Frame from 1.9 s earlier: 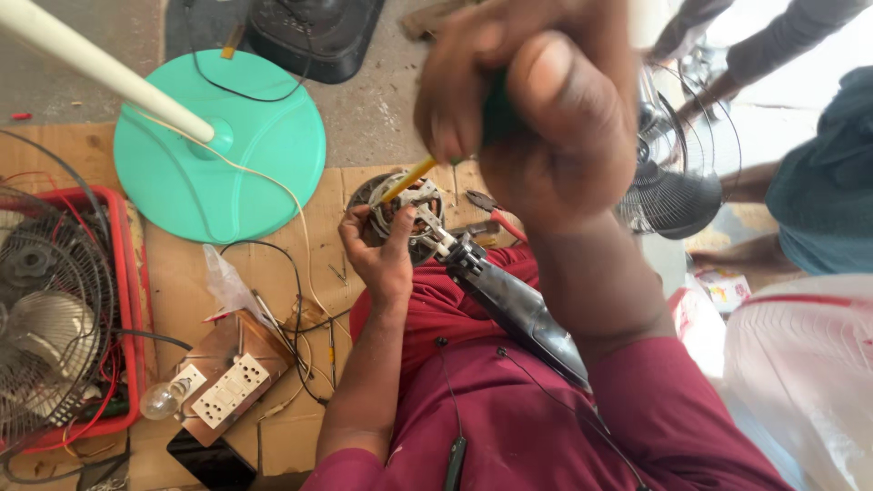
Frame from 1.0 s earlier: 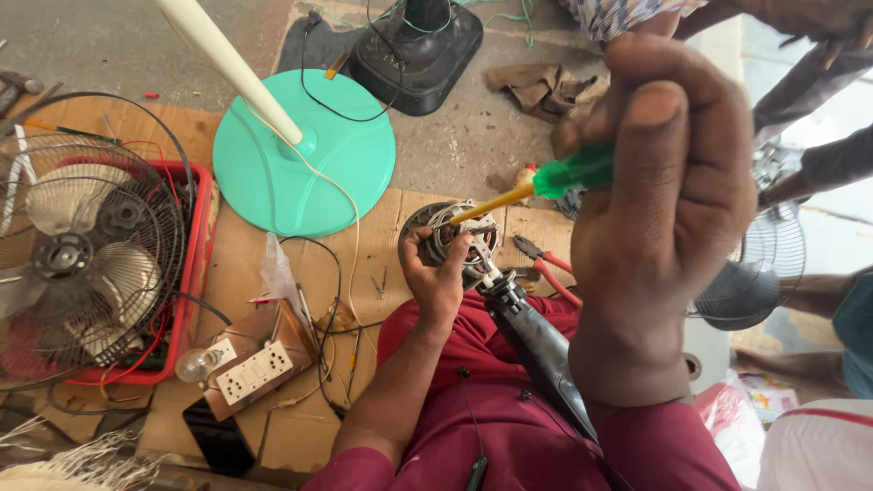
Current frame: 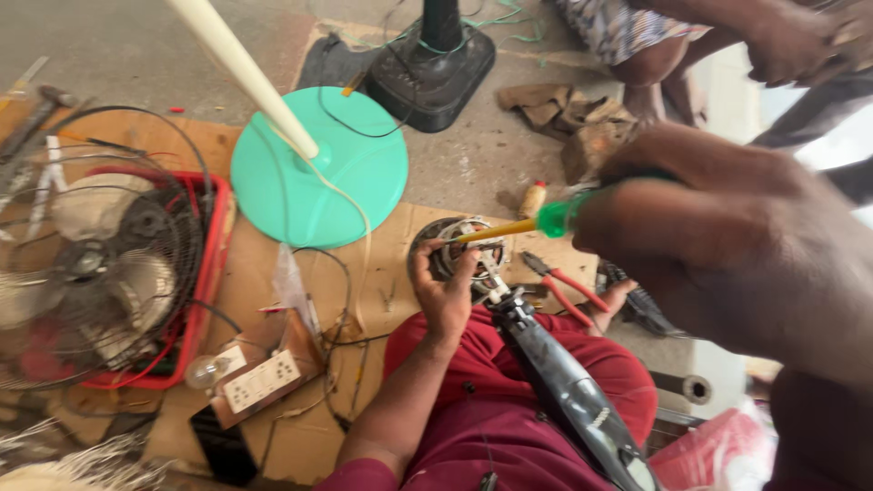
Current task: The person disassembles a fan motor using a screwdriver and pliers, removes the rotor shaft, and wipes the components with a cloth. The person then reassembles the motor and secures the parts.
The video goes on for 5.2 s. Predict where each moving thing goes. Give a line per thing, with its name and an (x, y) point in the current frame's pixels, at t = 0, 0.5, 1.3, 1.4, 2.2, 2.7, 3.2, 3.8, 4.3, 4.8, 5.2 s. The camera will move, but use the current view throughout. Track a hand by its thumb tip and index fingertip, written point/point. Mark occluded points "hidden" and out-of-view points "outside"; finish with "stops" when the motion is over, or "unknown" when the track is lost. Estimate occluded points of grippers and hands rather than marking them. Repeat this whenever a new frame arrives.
green-handled screwdriver with yellow shaft: (543, 222) (564, 209) (567, 202) (593, 193) (571, 203) (585, 200) (581, 201) (576, 199) (579, 192) (574, 195) (577, 187)
metal fan motor: (468, 250) (465, 251) (447, 248) (470, 251) (444, 244) (456, 249) (455, 250) (463, 249) (460, 252) (457, 249) (468, 251)
left hand: (472, 254)/(444, 244) (473, 256)/(443, 242) (452, 252)/(428, 237) (469, 253)/(442, 239) (453, 249)/(427, 236) (462, 251)/(435, 240) (463, 250)/(436, 239) (468, 252)/(441, 241) (464, 252)/(437, 241) (465, 251)/(438, 239) (473, 253)/(447, 239)
right hand: (601, 243)/(597, 229) (516, 223)/(534, 206) (511, 222)/(524, 190) (527, 221)/(539, 187) (505, 225)/(515, 205) (509, 225)/(520, 203) (511, 216)/(522, 196) (512, 224)/(521, 198) (507, 218)/(518, 190) (509, 217)/(520, 192) (507, 217)/(526, 187)

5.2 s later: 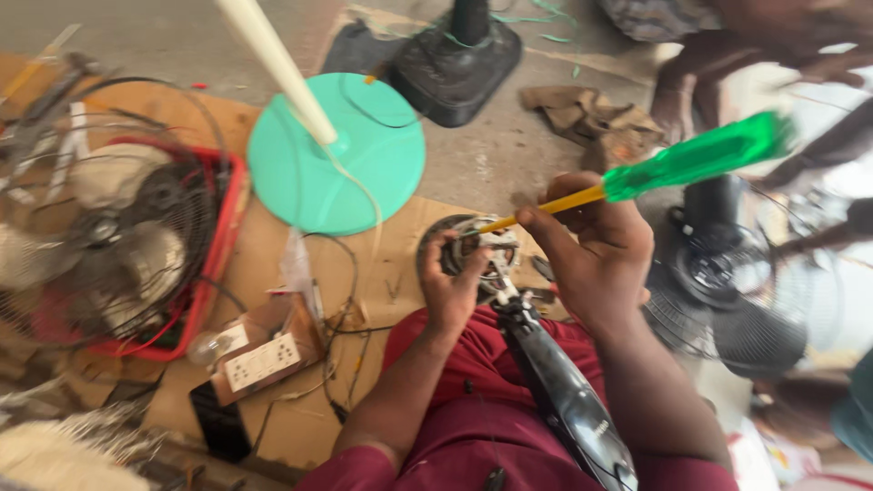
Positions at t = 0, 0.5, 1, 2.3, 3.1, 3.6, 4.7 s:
green-handled screwdriver with yellow shaft: (606, 191) (611, 207) (612, 194) (612, 187) (583, 199) (599, 210) (606, 199)
left hand: (486, 252)/(460, 236) (477, 253)/(450, 238) (477, 251)/(449, 236) (479, 252)/(450, 240) (477, 255)/(444, 240) (472, 264)/(449, 242) (443, 247)/(448, 230)
right hand: (530, 217)/(553, 187) (532, 224)/(548, 193) (536, 219)/(558, 180) (534, 214)/(559, 176) (532, 222)/(566, 188) (536, 226)/(580, 178) (543, 226)/(569, 181)

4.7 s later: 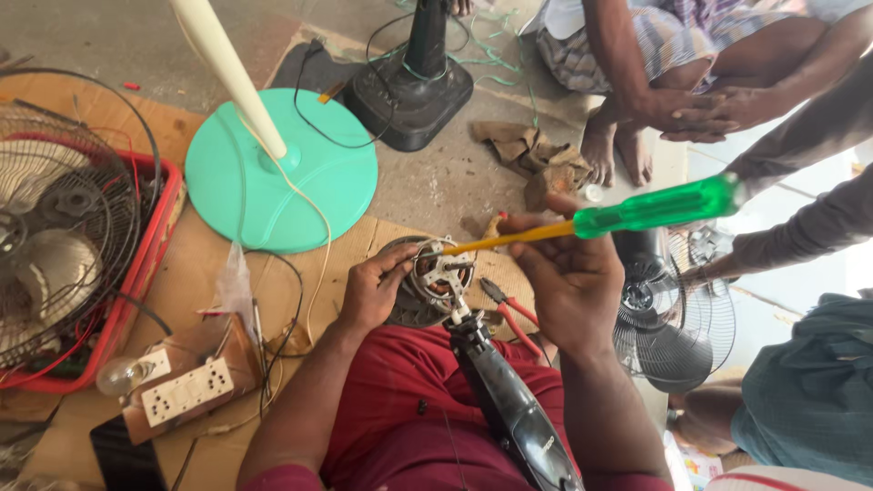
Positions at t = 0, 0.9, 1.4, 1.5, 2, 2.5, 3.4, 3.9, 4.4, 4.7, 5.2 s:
green-handled screwdriver with yellow shaft: (576, 226) (591, 240) (596, 243) (593, 244) (594, 242) (692, 264) (683, 339) (684, 330) (686, 317) (657, 299) (632, 294)
long metal screw: hidden hidden hidden hidden (419, 256) (417, 255) (305, 303) (320, 303) (334, 303) stops
left hand: (412, 262)/(418, 246) (410, 266)/(416, 250) (411, 269)/(415, 252) (411, 269)/(416, 252) (412, 267)/(416, 250) (413, 268)/(418, 257) (295, 293)/(292, 292) (343, 283)/(342, 284) (430, 269)/(412, 257) (436, 268)/(426, 259) (442, 270)/(432, 258)
right hand: (517, 248)/(542, 207) (516, 261)/(546, 218) (511, 254)/(539, 217) (514, 250)/(538, 213) (520, 258)/(544, 214) (619, 262)/(638, 246) (762, 342)/(734, 329) unknown

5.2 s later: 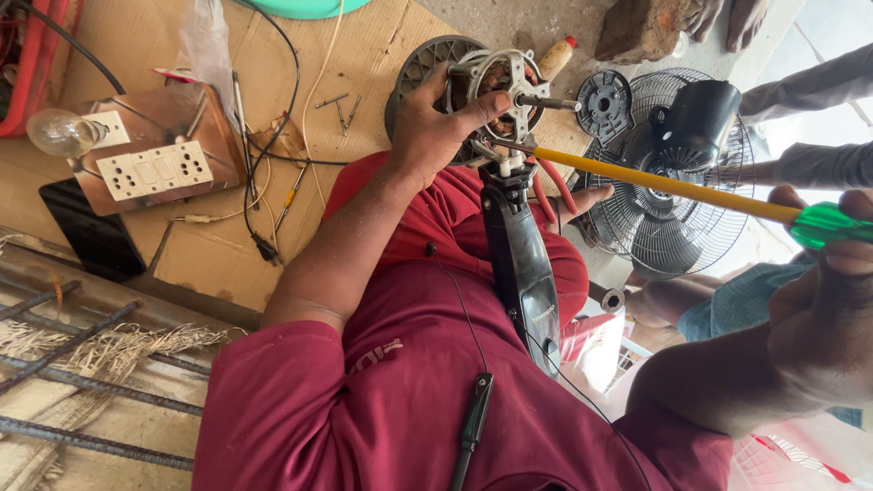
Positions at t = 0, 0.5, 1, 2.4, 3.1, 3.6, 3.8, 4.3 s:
green-handled screwdriver with yellow shaft: (750, 206) (739, 195) (732, 212) (834, 147) (707, 129) (718, 121) (731, 148) (755, 156)
metal fan motor: (498, 98) (499, 100) (496, 101) (495, 75) (481, 80) (482, 98) (488, 86) (499, 88)
left hand: (504, 101)/(485, 77) (504, 110)/(453, 59) (497, 116)/(452, 66) (485, 76)/(449, 37) (480, 85)/(434, 42) (485, 94)/(442, 51) (483, 95)/(432, 47) (473, 97)/(450, 59)
right hand: (856, 241)/(842, 210) (866, 237)/(841, 209) (822, 248)/(794, 219) outside (666, 101)/(685, 103) (651, 112)/(719, 90) (642, 159)/(709, 124) (649, 150)/(727, 123)

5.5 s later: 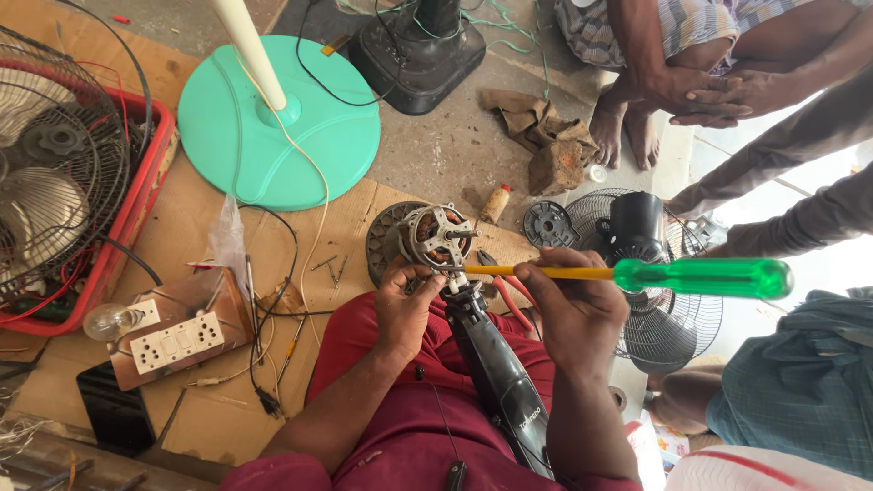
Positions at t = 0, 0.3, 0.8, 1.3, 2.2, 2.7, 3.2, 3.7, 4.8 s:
green-handled screwdriver with yellow shaft: (614, 274) (614, 262) (604, 267) (613, 263) (609, 262) (591, 267) (593, 267) (593, 272) (600, 288)
right hand: (528, 270)/(550, 243) (525, 267)/(548, 240) (522, 275)/(543, 237) (534, 280)/(555, 246) (516, 274)/(537, 250) (506, 278)/(521, 245) (513, 282)/(524, 253) (499, 278)/(514, 253) (510, 290)/(521, 265)

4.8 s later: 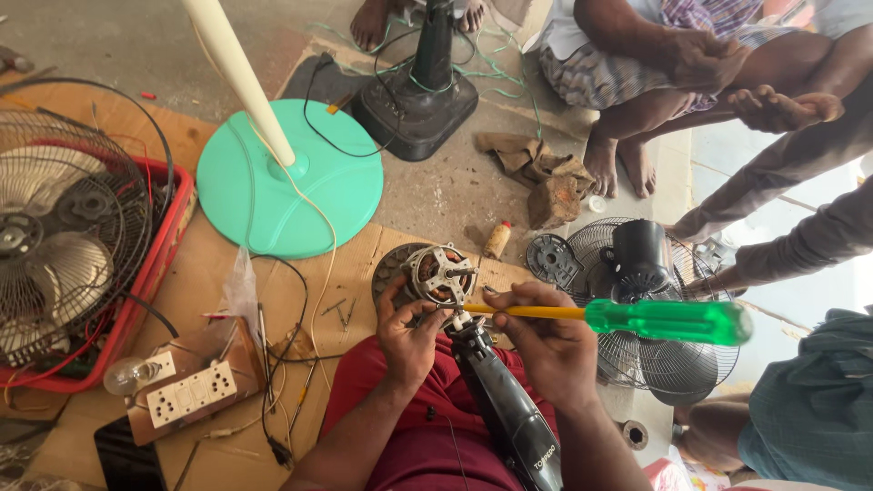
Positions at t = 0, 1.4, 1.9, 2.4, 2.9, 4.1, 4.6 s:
green-handled screwdriver with yellow shaft: (587, 314) (616, 295) (680, 311) (581, 298) (522, 312) (515, 323) hidden
metal fan motor: (442, 276) (442, 276) (442, 276) (442, 276) (442, 276) (436, 289) (402, 283)
glossy black fan stand with round base: (502, 400) (502, 400) (502, 400) (502, 400) (502, 400) (501, 412) (519, 306)
long metal screw: (443, 306) (447, 308) (441, 309) (355, 287) (327, 275) hidden hidden
left hand: (447, 311)/(435, 310) (452, 314)/(436, 309) (456, 314)/(440, 312) (348, 281)/(345, 278) (317, 300)/(311, 304) (422, 254)/(433, 267) (349, 265)/(377, 255)
right hand: (503, 321)/(510, 297) (510, 305)/(526, 286) (559, 309)/(570, 294) (588, 343)/(591, 324) (525, 339)/(528, 323) (465, 393)/(456, 347) (526, 339)/(515, 293)

